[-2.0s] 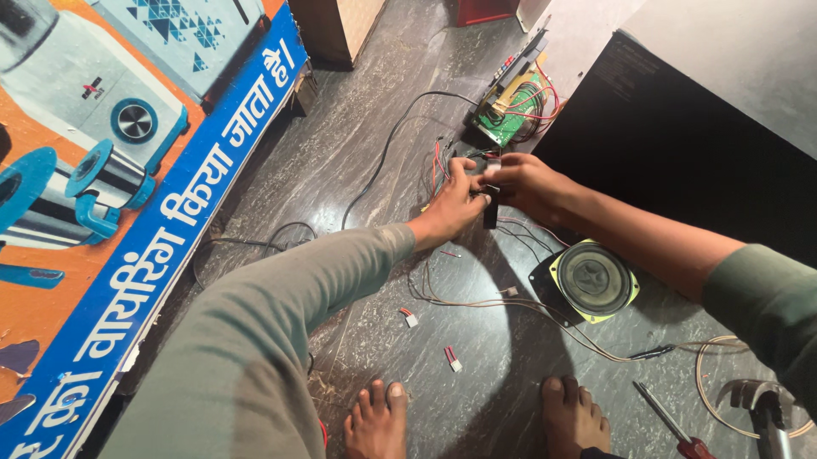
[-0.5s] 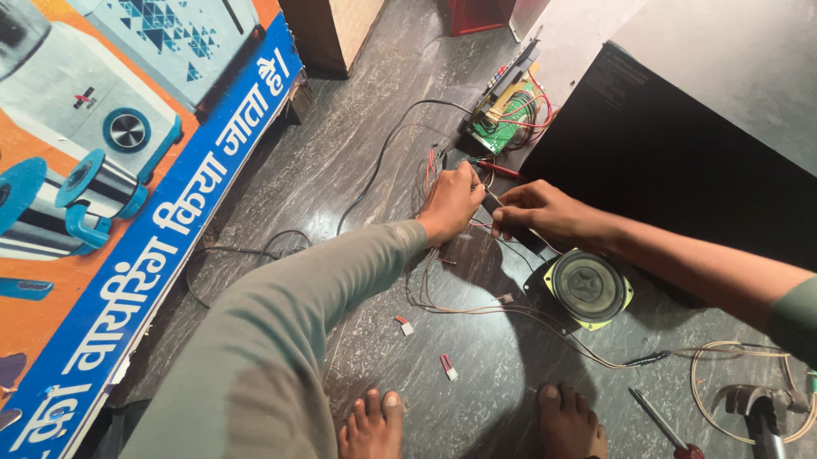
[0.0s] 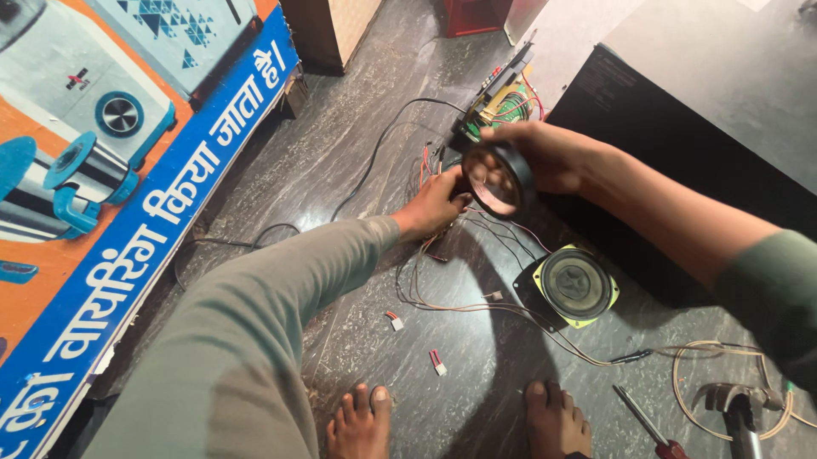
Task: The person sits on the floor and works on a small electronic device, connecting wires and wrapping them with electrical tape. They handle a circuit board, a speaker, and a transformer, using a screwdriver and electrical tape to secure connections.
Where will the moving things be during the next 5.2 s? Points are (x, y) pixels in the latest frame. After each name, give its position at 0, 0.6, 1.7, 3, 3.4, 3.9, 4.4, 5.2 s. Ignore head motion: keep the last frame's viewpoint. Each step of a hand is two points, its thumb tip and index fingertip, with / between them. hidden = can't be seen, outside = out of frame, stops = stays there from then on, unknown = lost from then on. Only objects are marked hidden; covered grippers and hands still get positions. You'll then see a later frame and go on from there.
black electrical tape roll: (497, 179) (480, 163) (501, 222) (477, 223) (478, 223) (478, 227) (482, 218) (493, 232)
red-handled wire cutter: (488, 168) (488, 168) (488, 168) (497, 199) (491, 207) (490, 202) (486, 190) (512, 173)
bunch of thin connecting wires: (460, 189) (466, 179) (478, 181) (480, 181) (481, 186) (481, 187) (474, 187) (474, 193)
left hand: (470, 198)/(476, 179) (473, 182)/(460, 179) (480, 187)/(476, 189) (478, 182)/(475, 187) (481, 185)/(480, 191) (481, 190)/(478, 189) (475, 191)/(476, 193) (472, 198)/(471, 193)
right hand: (480, 131)/(476, 162) (490, 140)/(464, 164) (504, 226)/(493, 223) (504, 205)/(503, 223) (495, 215)/(490, 231) (489, 218)/(487, 221) (488, 201)/(486, 225) (506, 187)/(519, 185)

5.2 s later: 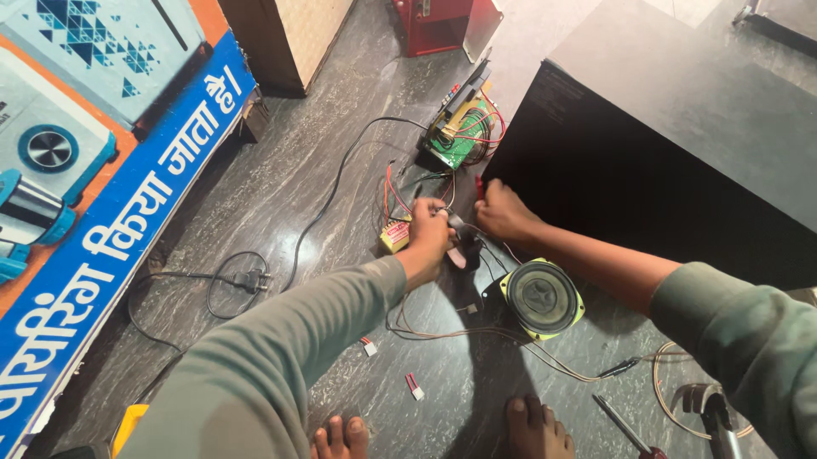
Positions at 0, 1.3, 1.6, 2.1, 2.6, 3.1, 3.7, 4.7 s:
left hand: (444, 213)/(443, 208) (435, 199)/(439, 203) (450, 205)/(451, 212) (433, 250)/(426, 257) (426, 203)/(431, 190) (429, 197)/(427, 180) (437, 202)/(432, 180) (444, 202)/(443, 200)
right hand: (477, 200)/(489, 197) (453, 199)/(451, 210) (459, 176)/(465, 195) (466, 141)/(471, 165) (485, 192)/(495, 196) (456, 198)/(452, 171) (449, 205)/(446, 199) (459, 210)/(455, 212)

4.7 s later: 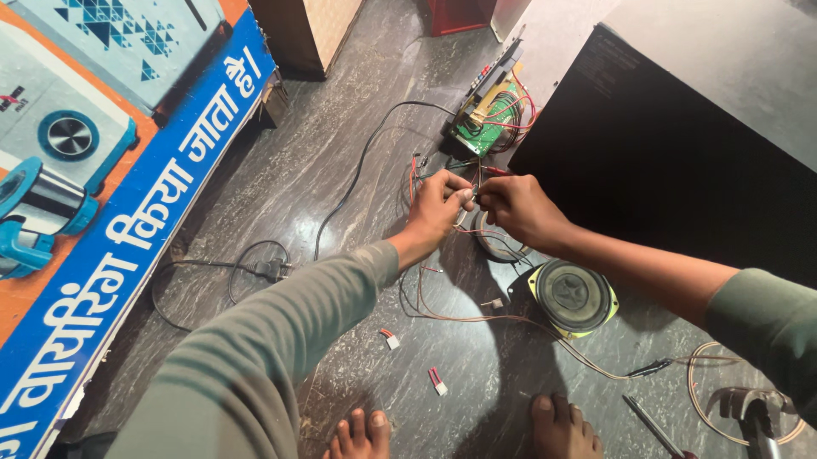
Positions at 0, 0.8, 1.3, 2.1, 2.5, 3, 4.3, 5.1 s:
black electrical tape roll: (502, 236) (502, 236) (502, 236) (502, 236) (500, 233) (511, 165) (493, 145) (500, 148)
bunch of thin connecting wires: (474, 195) (461, 192) (472, 177) (465, 191) (466, 191) (471, 176) (479, 182) (476, 182)
left hand: (468, 191)/(466, 188) (453, 178)/(447, 178) (470, 178)/(468, 171) (468, 198)/(454, 184) (460, 188)/(462, 181) (465, 176)/(469, 167) (481, 173)/(461, 157) (480, 170)/(475, 165)
right hand: (484, 199)/(479, 202) (467, 188)/(464, 193) (473, 182)/(467, 187) (477, 184)/(468, 186) (518, 254)/(507, 247) (516, 177)/(512, 173) (497, 180)/(480, 154) (498, 184)/(484, 150)

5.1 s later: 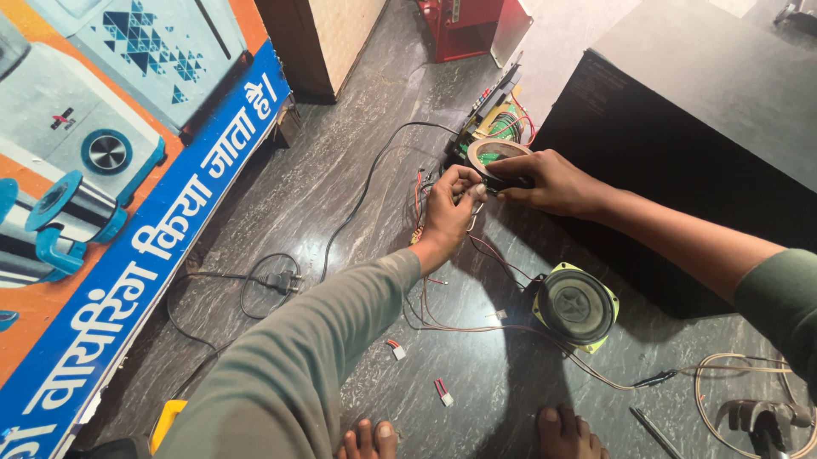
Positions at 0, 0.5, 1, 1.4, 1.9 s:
black electrical tape roll: (500, 163) (501, 164) (505, 164) (521, 168) (493, 164)
left hand: (483, 186)/(478, 182) (482, 180)/(478, 178) (486, 180)/(479, 182) (459, 187)/(455, 186) (489, 200)/(471, 186)
right hand: (501, 200)/(486, 167) (500, 197)/(491, 167) (503, 196)/(491, 167) (520, 199)/(511, 168) (499, 196)/(488, 167)

